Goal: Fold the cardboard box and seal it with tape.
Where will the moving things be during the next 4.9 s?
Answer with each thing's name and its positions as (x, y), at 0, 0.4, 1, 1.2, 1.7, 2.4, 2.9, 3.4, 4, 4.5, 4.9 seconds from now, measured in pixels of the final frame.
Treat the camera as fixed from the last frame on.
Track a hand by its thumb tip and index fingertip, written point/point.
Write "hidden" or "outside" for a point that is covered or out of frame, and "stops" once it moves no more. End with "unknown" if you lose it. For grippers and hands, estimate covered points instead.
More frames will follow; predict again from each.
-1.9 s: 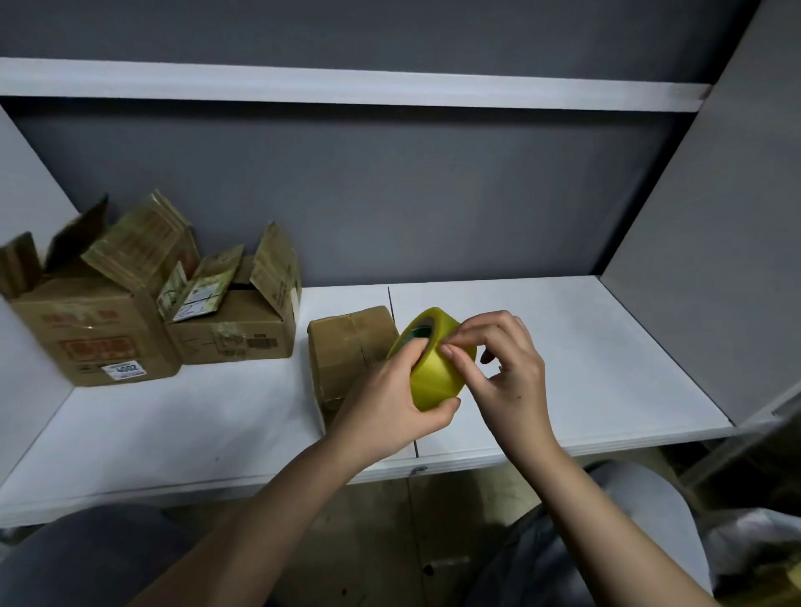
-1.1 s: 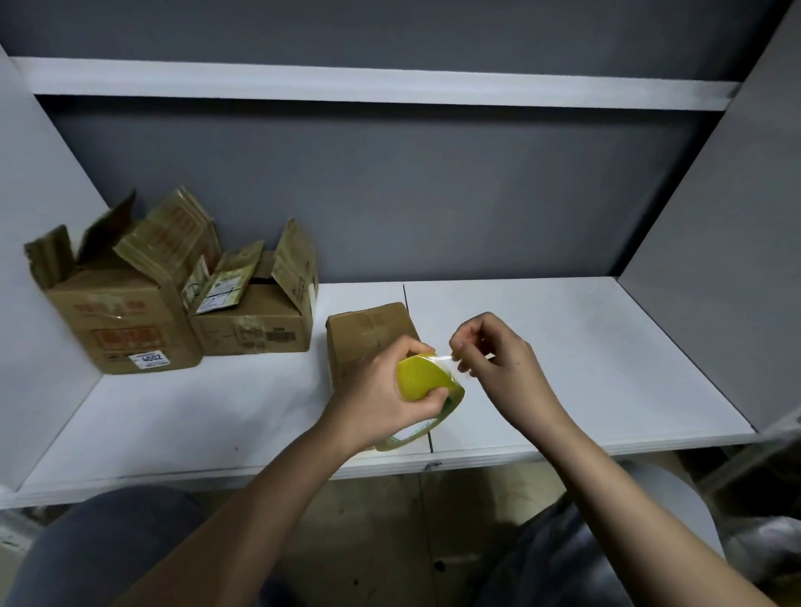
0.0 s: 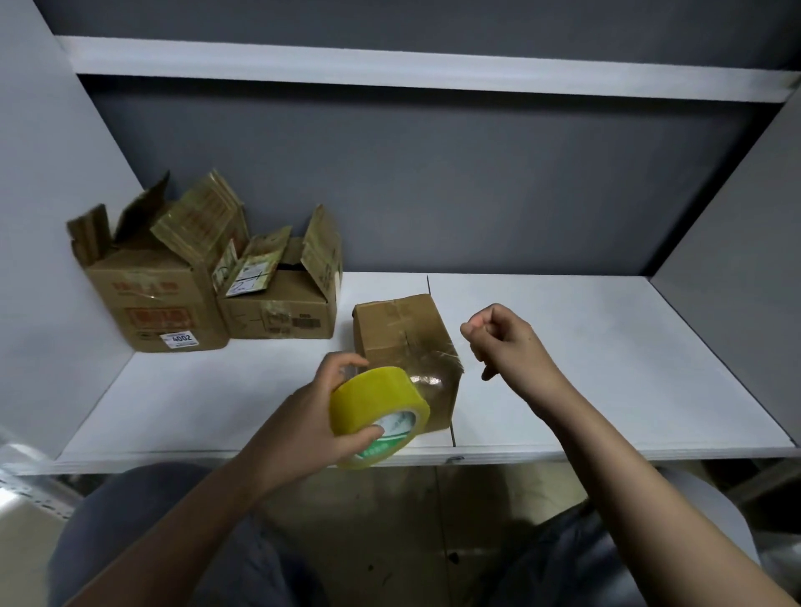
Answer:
yellow packing tape roll: (379, 415) (324, 399) (306, 368) (305, 360) (304, 369) (308, 379) (317, 384) (327, 384) (324, 371) (321, 381) (318, 414)
small closed cardboard box: (408, 357) (408, 357) (408, 357) (408, 357) (408, 357) (408, 357) (408, 357) (408, 357) (408, 351) (403, 353) (392, 353)
left hand: (389, 429)/(371, 360) (351, 399)/(355, 346) (322, 379)/(340, 339) (327, 367)/(347, 330) (328, 374)/(348, 337) (328, 382)/(348, 344) (338, 384)/(358, 350) (350, 380)/(366, 350) (364, 352)/(376, 326) (357, 364)/(365, 335) (342, 394)/(356, 368)
right hand: (465, 328)/(469, 335) (462, 286)/(471, 298) (469, 305)/(475, 314) (470, 312)/(475, 320) (461, 329)/(467, 337) (453, 338)/(454, 349) (452, 337)/(450, 346) (474, 352)/(472, 336) (405, 400)/(423, 337) (384, 407)/(402, 342) (384, 402)/(385, 349)

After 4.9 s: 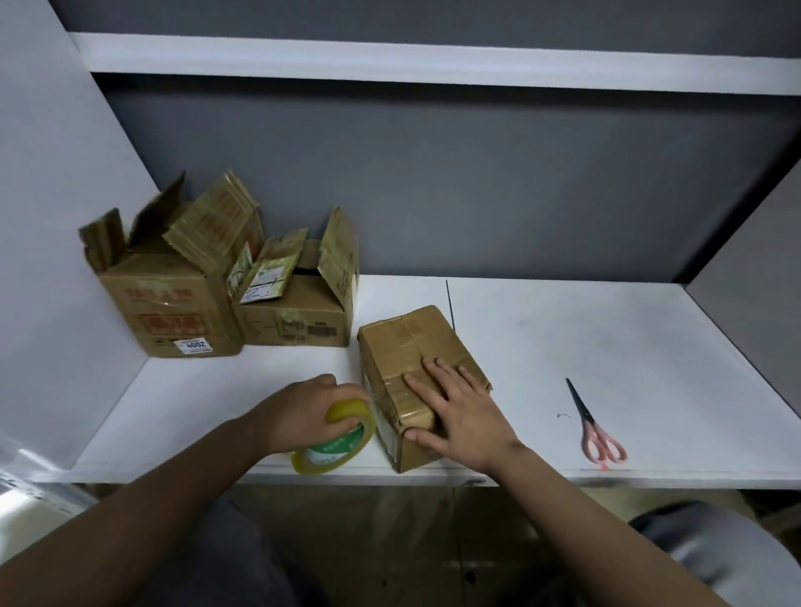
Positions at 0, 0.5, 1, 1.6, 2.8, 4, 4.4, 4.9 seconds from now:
yellow packing tape roll: (334, 437) (357, 439) (368, 434) (374, 424) (406, 379) (352, 417) (365, 440) (385, 441)
small closed cardboard box: (418, 384) (417, 375) (417, 371) (421, 367) (445, 370) (440, 367) (433, 368) (430, 367)
left hand: (361, 417)/(375, 388) (377, 427)/(372, 377) (373, 431)/(369, 396) (384, 424)/(383, 390) (435, 357)/(434, 329) (378, 410)/(382, 366) (388, 426)/(386, 390) (404, 426)/(394, 398)
right hand: (405, 428)/(405, 368) (386, 401)/(409, 350) (384, 382)/(399, 342) (396, 369)/(404, 338) (481, 350)/(480, 333) (429, 399)/(434, 347) (425, 394)/(428, 348) (396, 377)/(430, 326)

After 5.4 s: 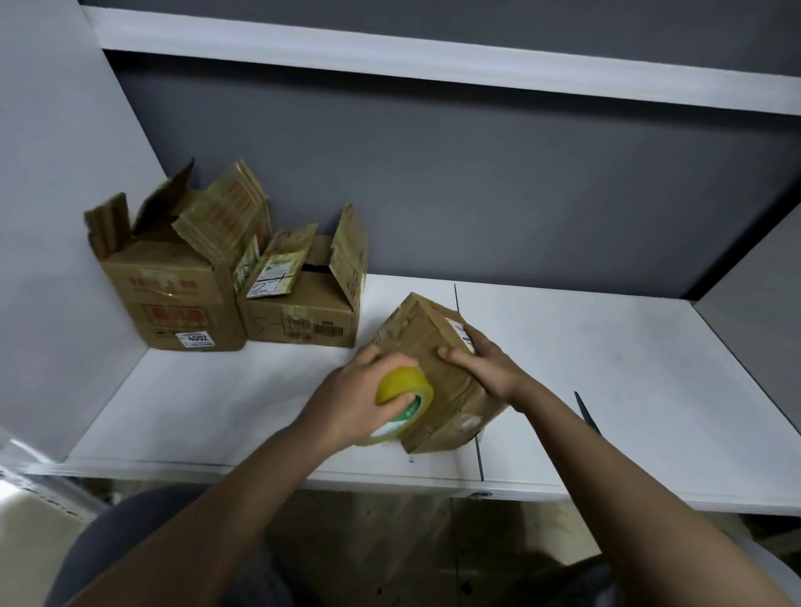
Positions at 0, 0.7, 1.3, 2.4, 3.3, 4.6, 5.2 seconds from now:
yellow packing tape roll: (394, 404) (491, 369) (509, 362) (421, 416) (409, 433) (451, 400) (521, 373)
small closed cardboard box: (438, 373) (480, 380) (490, 391) (491, 377) (486, 371) (475, 379) (503, 384)
left hand: (414, 392)/(417, 356) (507, 367)/(506, 324) (522, 358)/(526, 322) (440, 405)/(444, 373) (426, 439)/(430, 401) (457, 393)/(468, 347) (530, 370)/(514, 324)
right hand: (435, 348)/(445, 327) (502, 404)/(518, 345) (507, 394)/(527, 357) (468, 404)/(467, 362) (473, 381)/(465, 353) (504, 354)/(493, 356) (543, 397)/(535, 363)

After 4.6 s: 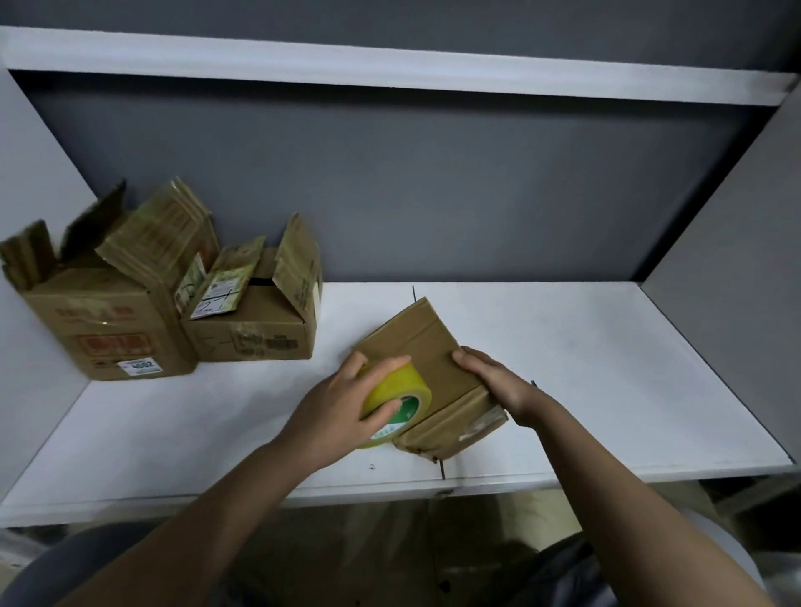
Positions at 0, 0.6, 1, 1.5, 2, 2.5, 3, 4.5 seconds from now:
yellow packing tape roll: (393, 404) (461, 370) (470, 375) (414, 390) (392, 426) (403, 428) (407, 434) (463, 356)
small closed cardboard box: (425, 379) (452, 381) (464, 385) (461, 382) (454, 382) (449, 375) (450, 378) (435, 385)
left hand: (399, 397)/(407, 349) (470, 366)/(452, 322) (475, 384)/(454, 328) (447, 377)/(448, 343) (410, 423)/(415, 381) (416, 430)/(414, 387) (422, 431)/(412, 392) (464, 355)/(467, 320)
right hand: (450, 352)/(443, 355) (489, 391)/(482, 357) (478, 412)/(483, 372) (471, 409)/(480, 355) (463, 430)/(458, 371) (436, 420)/(434, 371) (445, 384)/(441, 359) (486, 362)/(464, 368)

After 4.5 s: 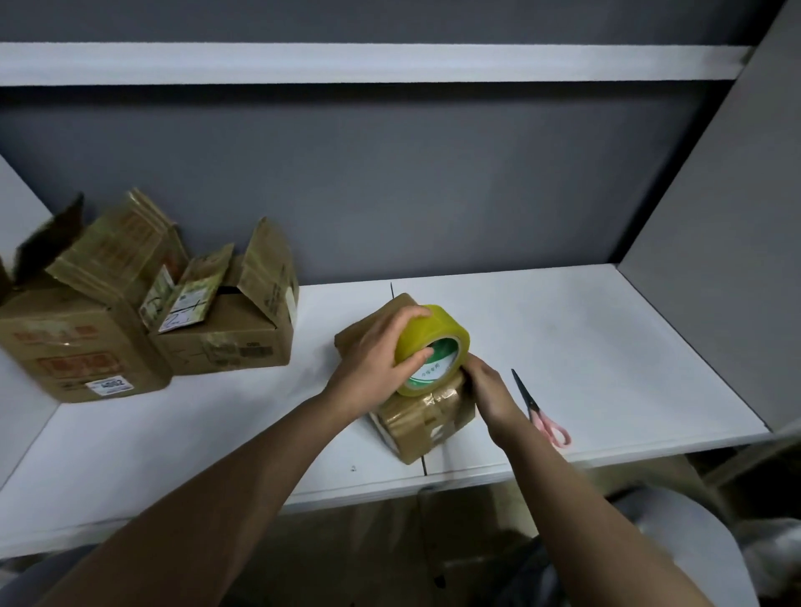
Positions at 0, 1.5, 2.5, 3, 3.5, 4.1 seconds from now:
yellow packing tape roll: (429, 350) (382, 384) (318, 454) (361, 450) (394, 437) (394, 449)
small closed cardboard box: (408, 382) (387, 393) (383, 389) (387, 373) (390, 356) (387, 354)
left hand: (431, 349)/(431, 313) (390, 382)/(383, 333) (337, 442)/(344, 395) (372, 429)/(369, 395) (399, 426)/(402, 430) (400, 421)/(401, 434)
right hand: (457, 354)/(436, 362) (403, 421)/(415, 357) (403, 421)/(403, 369) (387, 382)/(393, 345) (398, 384)/(398, 351) (405, 373)/(398, 347)

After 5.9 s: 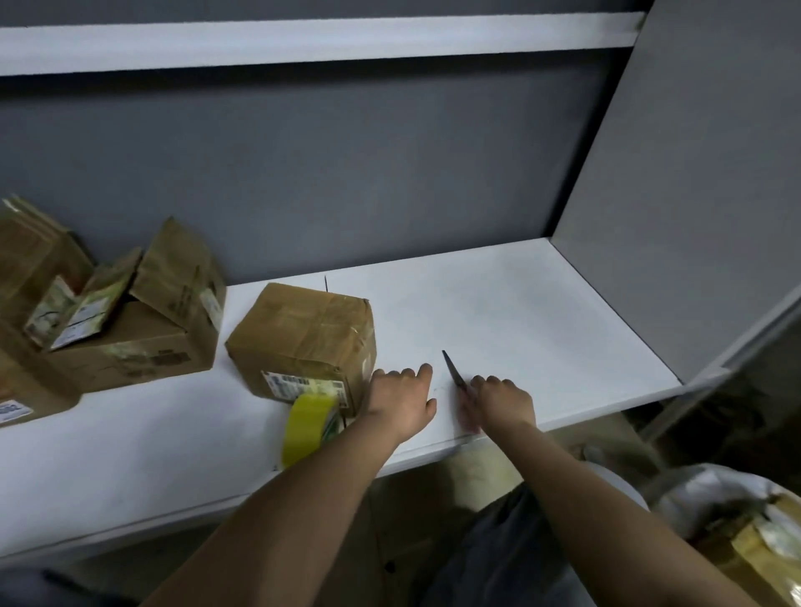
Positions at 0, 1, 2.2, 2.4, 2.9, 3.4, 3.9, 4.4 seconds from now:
yellow packing tape roll: (312, 432) (315, 435) (290, 442) (288, 443) (286, 442) (284, 442) (279, 444) (251, 456)
pink-handled scissors: (464, 392) (401, 432) (352, 423) (348, 422) (350, 411) (329, 409) (313, 409) (331, 428)
left hand: (433, 390)/(422, 367) (326, 424)/(307, 395) (297, 441)/(274, 407) (296, 441)/(273, 407) (291, 443)/(270, 407) (289, 443)/(266, 408) (285, 446)/(260, 409) (258, 476)/(229, 428)
right hand: (467, 390)/(476, 386) (391, 446)/(405, 440) (345, 427)/(369, 436) (343, 429)/(365, 436) (345, 416)/(366, 423) (326, 413)/(344, 421) (325, 424)/(324, 423) (349, 444)/(340, 440)

